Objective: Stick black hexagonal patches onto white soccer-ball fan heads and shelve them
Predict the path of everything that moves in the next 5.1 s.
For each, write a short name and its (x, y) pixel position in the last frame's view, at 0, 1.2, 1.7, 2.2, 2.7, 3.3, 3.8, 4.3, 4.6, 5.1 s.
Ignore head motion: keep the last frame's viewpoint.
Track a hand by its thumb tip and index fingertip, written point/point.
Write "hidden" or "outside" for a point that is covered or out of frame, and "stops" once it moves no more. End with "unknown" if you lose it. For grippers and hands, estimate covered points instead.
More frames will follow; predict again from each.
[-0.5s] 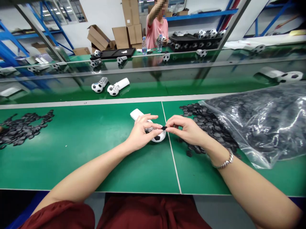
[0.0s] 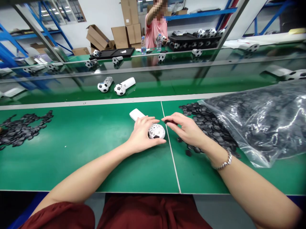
white soccer-ball handheld fan: (153, 129) (153, 129) (157, 131) (153, 124) (155, 126) (156, 126) (155, 124) (134, 80) (138, 84) (144, 85)
black hexagonal patch: (156, 137) (151, 136) (152, 140) (145, 131) (144, 128) hidden hidden hidden hidden hidden
black hexagonal patch: (166, 121) (160, 135) (162, 138) (154, 133) (150, 134) (149, 134) (147, 130) hidden hidden hidden
left hand: (165, 141)/(160, 122) (161, 139)/(163, 128) (163, 143)/(165, 131) (157, 137)/(154, 123) (155, 139)/(158, 123) (157, 136)/(159, 124) (157, 135)/(157, 123) (137, 85)/(132, 80) (140, 94)/(134, 82) (148, 103)/(142, 96)
right hand: (169, 124)/(162, 121) (160, 136)/(163, 132) (163, 127)/(168, 125) (184, 118)/(182, 118) (162, 133)/(160, 133) (158, 133)/(160, 133) (159, 128)/(162, 125) (165, 126)/(166, 126) (162, 129)/(163, 130) (161, 133)/(162, 135)

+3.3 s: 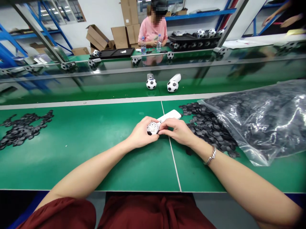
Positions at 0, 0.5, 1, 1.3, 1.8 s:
white soccer-ball handheld fan: (156, 125) (155, 124) (134, 80) (138, 84) (144, 85)
left hand: (157, 135)/(159, 124) (157, 134)/(157, 123) (137, 85)/(132, 80) (140, 94)/(134, 82) (148, 103)/(142, 95)
right hand: (158, 132)/(161, 132) (159, 128)/(162, 124) (165, 125)/(166, 126) (163, 128)/(163, 130) (161, 132)/(162, 134)

